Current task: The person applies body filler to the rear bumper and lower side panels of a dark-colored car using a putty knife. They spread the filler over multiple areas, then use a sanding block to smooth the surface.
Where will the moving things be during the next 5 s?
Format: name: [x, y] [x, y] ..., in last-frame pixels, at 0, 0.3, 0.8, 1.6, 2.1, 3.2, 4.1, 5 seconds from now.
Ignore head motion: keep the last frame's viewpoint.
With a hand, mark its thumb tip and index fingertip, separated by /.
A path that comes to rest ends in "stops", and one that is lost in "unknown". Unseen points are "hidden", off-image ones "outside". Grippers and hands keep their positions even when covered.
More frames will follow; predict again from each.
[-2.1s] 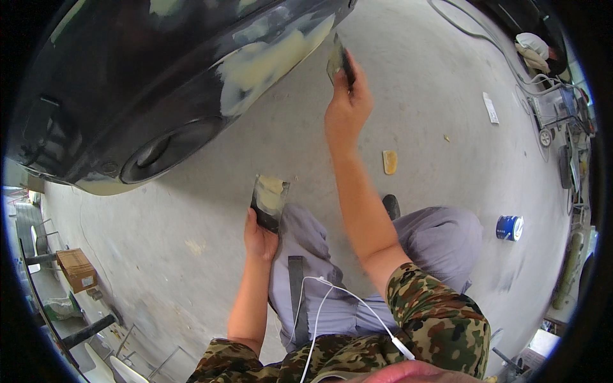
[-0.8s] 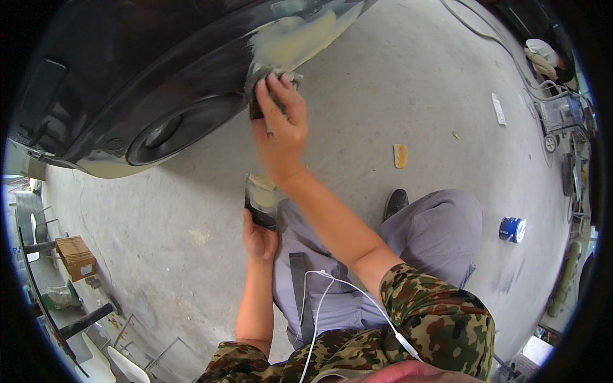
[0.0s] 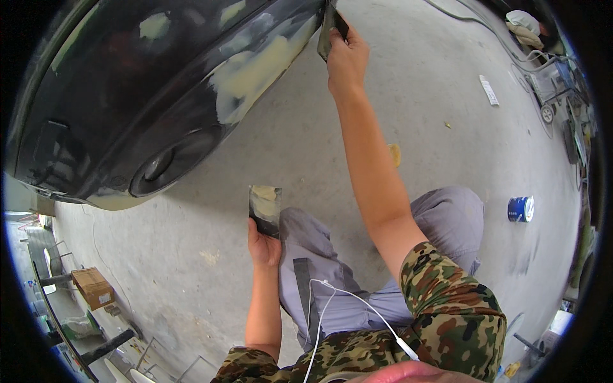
wide metal putty scraper: [331, 31] [267, 62] [229, 133] [390, 60] [404, 53] [347, 73] [312, 94] [293, 135]
metal scraper loaded with filler: [264, 210] [247, 214] [250, 215] [312, 197] [317, 193] [292, 190] [290, 188] [259, 199]
left hand: [247, 220]/[257, 203] [231, 224]/[241, 208] [237, 219]/[247, 204] [300, 207]/[307, 193] [304, 202]/[311, 189] [280, 199]/[287, 186] [279, 193]/[286, 181] [246, 207]/[256, 192]
right hand: [333, 31]/[334, 15] [268, 79]/[268, 54] [234, 148]/[224, 129] [405, 59]/[395, 53] [413, 53]/[405, 47] [347, 81]/[341, 74] [312, 106]/[310, 95] [299, 140]/[295, 136]

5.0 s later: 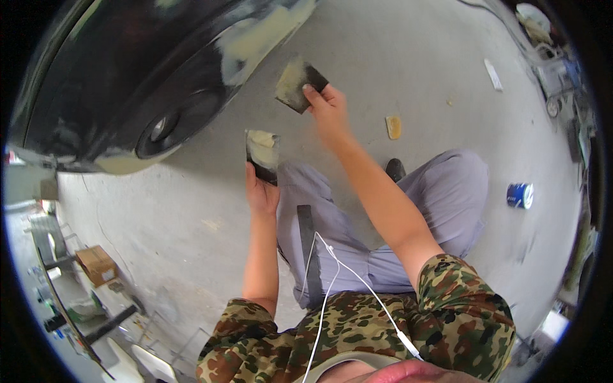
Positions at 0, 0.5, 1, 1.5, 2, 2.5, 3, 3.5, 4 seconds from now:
wide metal putty scraper: [300, 84] [257, 145] [332, 88] [340, 84] [348, 68] [369, 48] [386, 55] [332, 79] [335, 95]
metal scraper loaded with filler: [262, 155] [249, 164] [286, 156] [324, 156] [322, 165] [328, 148] [329, 147] [277, 109] [267, 109]
left hand: [248, 164]/[259, 148] [228, 170]/[240, 156] [274, 160]/[284, 148] [317, 155]/[322, 147] [314, 153]/[322, 146] [318, 149]/[327, 141] [319, 148]/[325, 141] [264, 118]/[270, 105] [265, 127]/[262, 123]
right hand: [307, 89]/[302, 86] [266, 153]/[264, 150] [337, 86]/[334, 87] [347, 79]/[339, 76] [357, 61]/[347, 60] [379, 41]/[372, 38] [397, 46]/[393, 41] [345, 76]/[337, 70] [347, 104]/[337, 92]

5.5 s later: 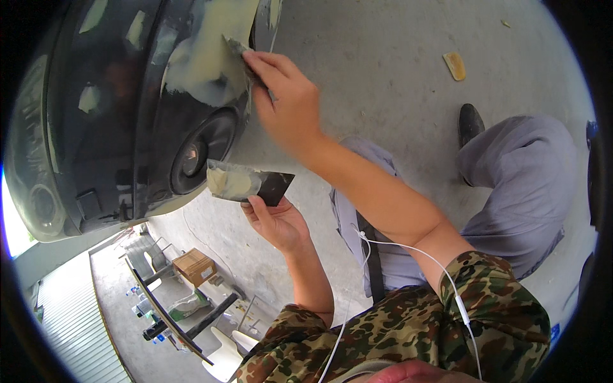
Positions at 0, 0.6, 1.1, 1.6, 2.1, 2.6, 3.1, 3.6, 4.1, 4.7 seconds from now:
wide metal putty scraper: [247, 63] [242, 136] [274, 188] [324, 132] [317, 176] [341, 122] [366, 78] [390, 80] [381, 62] outside
metal scraper loaded with filler: [247, 184] [223, 183] [220, 196] [229, 182] [272, 184] [258, 189] [280, 150] [327, 132] [322, 126] [384, 11]
left hand: [249, 202]/[245, 184] [226, 200]/[222, 184] [225, 209]/[223, 202] [240, 199]/[239, 195] [265, 198]/[267, 199] [239, 200]/[245, 186] [258, 167]/[271, 144] [310, 144]/[320, 127] [304, 138]/[314, 121] [376, 10]/[375, 8]
right hand: [260, 86]/[249, 57] [251, 135]/[242, 128] [277, 186]/[266, 179] [332, 143]/[336, 136] [295, 160]/[294, 155] [339, 106]/[336, 102] [370, 61]/[365, 60] [400, 66]/[391, 64] [388, 51]/[380, 50] outside

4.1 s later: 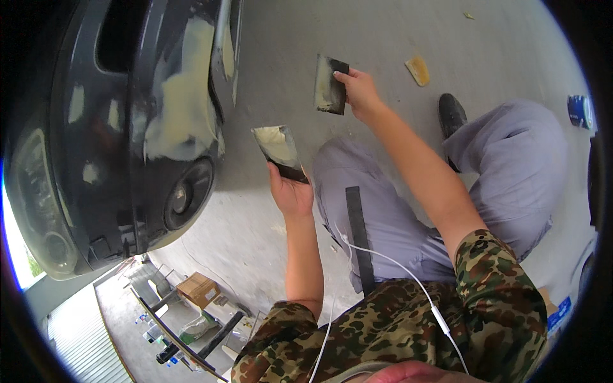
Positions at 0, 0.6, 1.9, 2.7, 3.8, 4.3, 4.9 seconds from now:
wide metal putty scraper: [330, 84] [323, 11] [294, 58] [266, 62] [299, 24] [341, 8] [311, 42]
metal scraper loaded with filler: [280, 153] [331, 34] [313, 59] [290, 59] [320, 29] [358, 20] [331, 53]
yellow rubber spreader: [418, 70] [418, 70] [382, 101] [336, 61] outside outside outside
left hand: [267, 165]/[272, 150] [321, 37]/[323, 33] [305, 65]/[302, 60] [280, 65]/[277, 61] [314, 24]/[305, 29] [356, 10]/[345, 18] [322, 46]/[318, 49]
right hand: [335, 73]/[329, 73] [338, 8]/[334, 10] [380, 82]/[388, 76] [341, 46]/[335, 50] outside outside outside

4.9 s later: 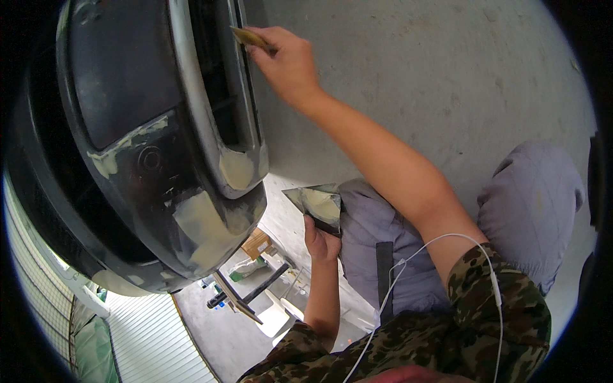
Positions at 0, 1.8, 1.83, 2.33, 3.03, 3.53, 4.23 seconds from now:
wide metal putty scraper: [296, 197] [335, 154] [335, 154] [331, 159] [347, 160] [343, 155] hidden
metal scraper loaded with filler: [324, 209] [360, 173] [360, 172] [357, 178] [372, 180] [366, 173] hidden
yellow rubber spreader: [250, 38] [306, 19] [308, 20] [285, 19] [303, 13] [312, 12] [298, 11]
left hand: [302, 219]/[311, 197] [339, 185]/[349, 163] [339, 184]/[350, 161] [337, 189]/[346, 167] [352, 191]/[362, 169] [348, 186]/[357, 165] unknown
right hand: [250, 50]/[249, 30] [300, 9]/[295, 11] [304, 9]/[300, 11] [286, 10]/[282, 10] outside [315, 0]/[306, 0] [301, 1]/outside

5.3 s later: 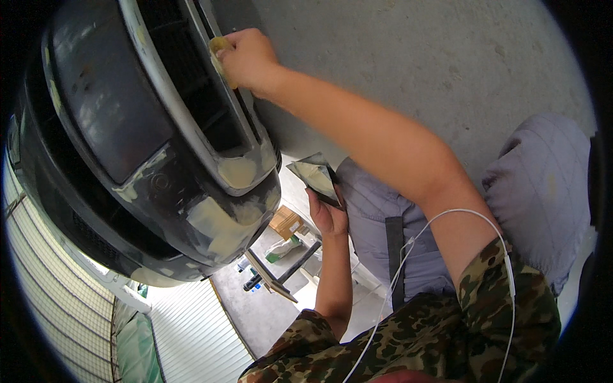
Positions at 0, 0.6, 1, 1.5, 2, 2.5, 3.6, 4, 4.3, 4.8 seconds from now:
wide metal putty scraper: [314, 160] [318, 152] [318, 154] [318, 157] [295, 175] [286, 186] [302, 178] [297, 173] stops
metal scraper loaded with filler: [318, 182] [321, 174] [321, 176] [321, 179] [297, 198] [288, 206] [305, 197] [300, 191] stops
yellow rubber spreader: [221, 59] [236, 24] [227, 25] [247, 77] [202, 68] [200, 81] [228, 63] [225, 66] [236, 55] [236, 73]
right hand: [219, 53]/[219, 47] [236, 15]/[232, 14] [229, 18]/[226, 12] [250, 67]/[243, 63] [195, 61]/[200, 53] [188, 78]/[192, 64] [225, 57]/[227, 46] [226, 72]/[221, 59] [239, 52]/[234, 43] [239, 66]/[232, 57]

